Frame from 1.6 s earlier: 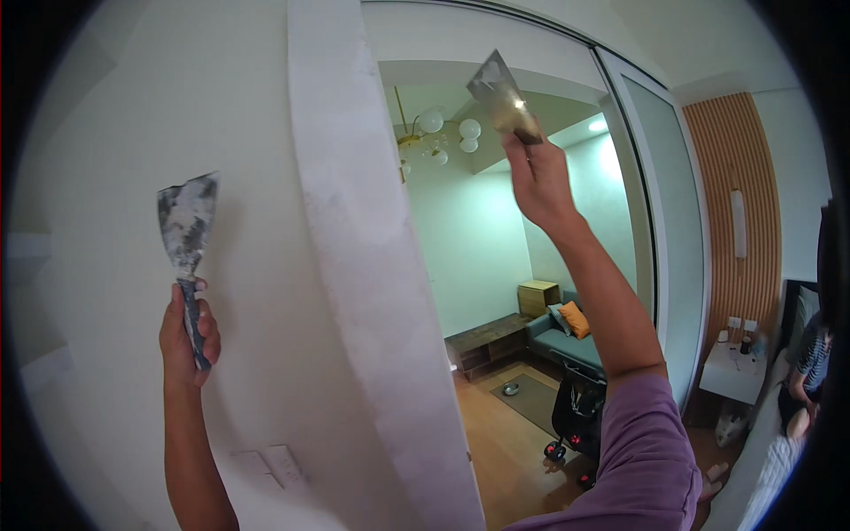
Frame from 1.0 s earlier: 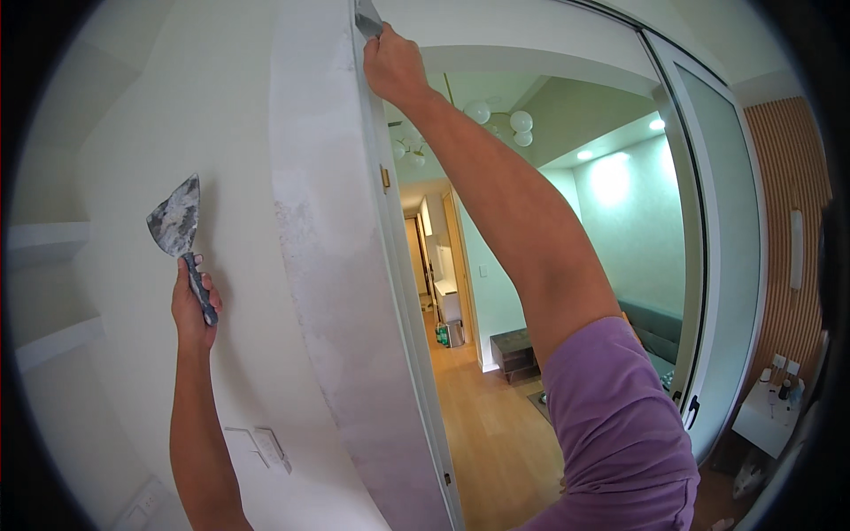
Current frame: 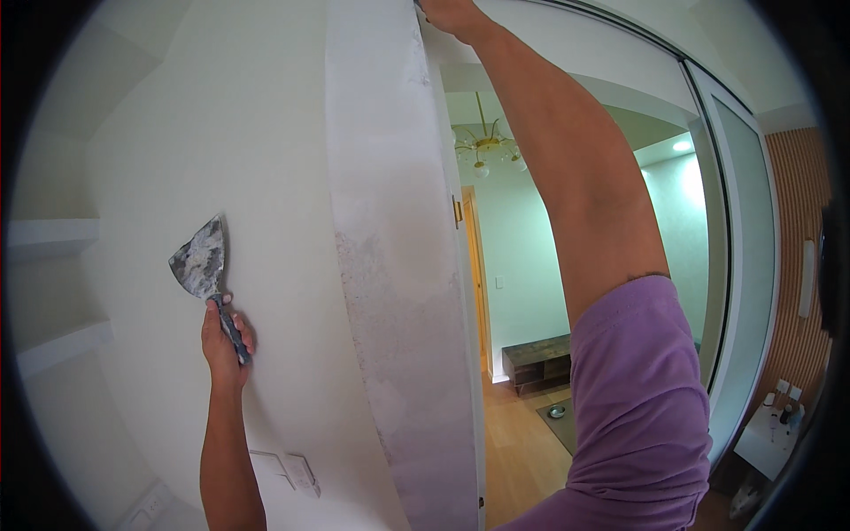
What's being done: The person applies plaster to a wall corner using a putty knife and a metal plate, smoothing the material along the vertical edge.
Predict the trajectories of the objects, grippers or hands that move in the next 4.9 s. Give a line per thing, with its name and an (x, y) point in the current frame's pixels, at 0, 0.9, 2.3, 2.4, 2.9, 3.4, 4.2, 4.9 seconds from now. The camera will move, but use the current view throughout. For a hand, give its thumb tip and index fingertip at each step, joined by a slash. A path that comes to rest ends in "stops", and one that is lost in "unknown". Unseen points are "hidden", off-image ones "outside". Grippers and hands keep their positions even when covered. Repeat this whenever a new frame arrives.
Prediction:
wide putty knife with grey handle: (210, 284) (206, 284) (485, 373) (489, 389) (191, 265) (236, 261) stops
flat metal scraper plate: (418, 7) (504, 44) (560, 348) (558, 346) (496, 28) (430, 7) hidden hidden
left hand: (208, 302)/(229, 299) (202, 304)/(227, 306) (484, 426)/(457, 450) (486, 440)/(452, 461) (194, 297)/(227, 297) (241, 285)/(263, 281) (239, 293)/(262, 284) (241, 294)/(261, 288)
right hand: outside (510, 71)/(507, 51) (586, 331)/(555, 323) (586, 329)/(554, 320) (530, 68)/(516, 37) (458, 21)/(439, 1) outside outside

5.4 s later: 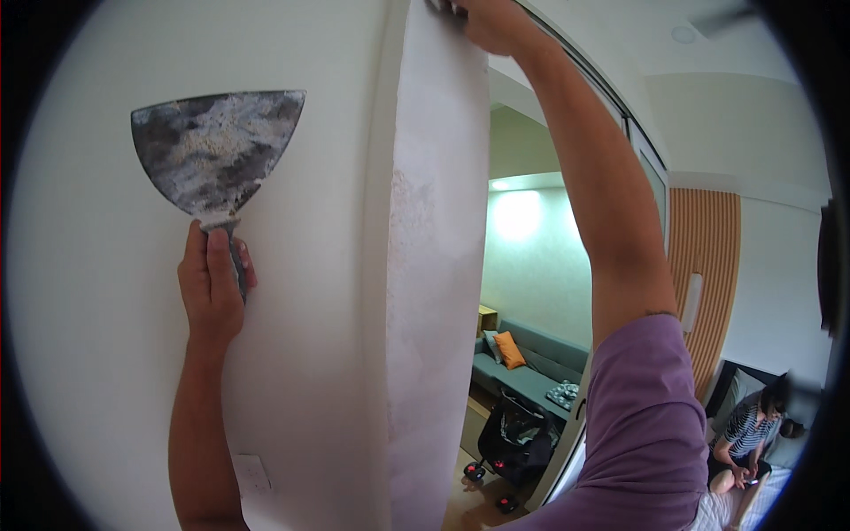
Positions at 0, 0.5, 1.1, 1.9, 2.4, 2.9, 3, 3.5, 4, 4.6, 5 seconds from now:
wide putty knife with grey handle: (216, 190) (247, 311) (530, 474) (422, 382) (355, 345) (321, 308) (312, 301) (291, 292) (296, 278) (304, 293) (308, 302)
flat metal scraper plate: (445, 8) (614, 264) (536, 447) (486, 426) (419, 371) (403, 359) (396, 362) (335, 303) (301, 283) (304, 300) (305, 310)
left hand: (213, 228)/(233, 230) (231, 357)/(263, 381) (520, 480)/(527, 494) (414, 383)/(419, 393) (355, 346)/(360, 352) (321, 310)/(325, 314) (312, 303)/(315, 307) (292, 292)/(295, 295) (295, 276)/(297, 279) (281, 254)/(283, 252) (291, 256)/(294, 255)
right hand: (471, 20)/(450, 1) (614, 297)/(614, 255) (553, 451)/(536, 447) (487, 420)/(486, 426) (424, 366)/(423, 370) (406, 357)/(405, 358) (396, 359)/(395, 363) (335, 298)/(334, 303) (297, 280)/(296, 282) (302, 297)/(303, 299) (305, 306)/(306, 309)

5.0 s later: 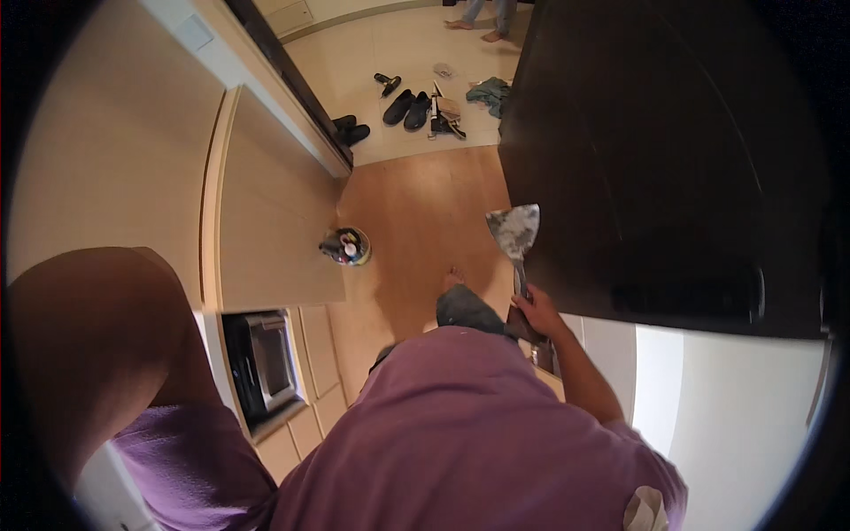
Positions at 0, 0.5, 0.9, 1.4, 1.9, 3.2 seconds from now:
wide putty knife with grey handle: (515, 246) (513, 161) (506, 141) (517, 151) (517, 153) (537, 153)
flat metal scraper plate: (525, 325) (528, 232) (498, 171) (497, 157) (493, 153) (482, 167)
green cloth: (489, 94) (489, 94) (489, 94) (517, 148) (481, 194) (481, 194)
wooden board with white plaster: hidden (531, 118) (531, 118) (531, 118) (521, 117) (513, 97)
left hand: (425, 329)/(532, 165) outside (465, 131)/(456, 132) (498, 159)/(498, 151) (496, 150)/(494, 135) (469, 109)/(462, 111)
right hand: (514, 299)/(518, 294) (504, 192)/(511, 194) (495, 157)/(496, 167) (499, 152)/(500, 161) (497, 150)/(498, 159) (513, 156)/(512, 173)

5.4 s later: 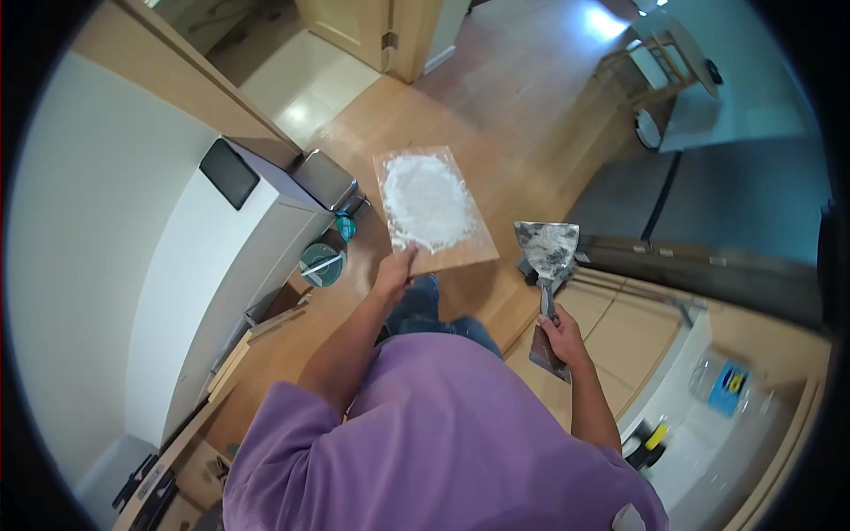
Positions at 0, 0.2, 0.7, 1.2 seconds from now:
wide putty knife with grey handle: (547, 263) (546, 188) (412, 35) (389, 45)
flat metal scraper plate: (549, 353) (575, 274) (471, 64) (429, 70)
wooden board with white plaster: (430, 206) (435, 150) (350, 94) (331, 108)
left hand: (413, 244)/(418, 254) (421, 185)/(427, 196) (353, 114)/(362, 115) (357, 104)/(365, 103)
right hand: (543, 317)/(543, 311) (558, 238)/(555, 234) (445, 55)/(440, 55) (409, 64)/(406, 62)

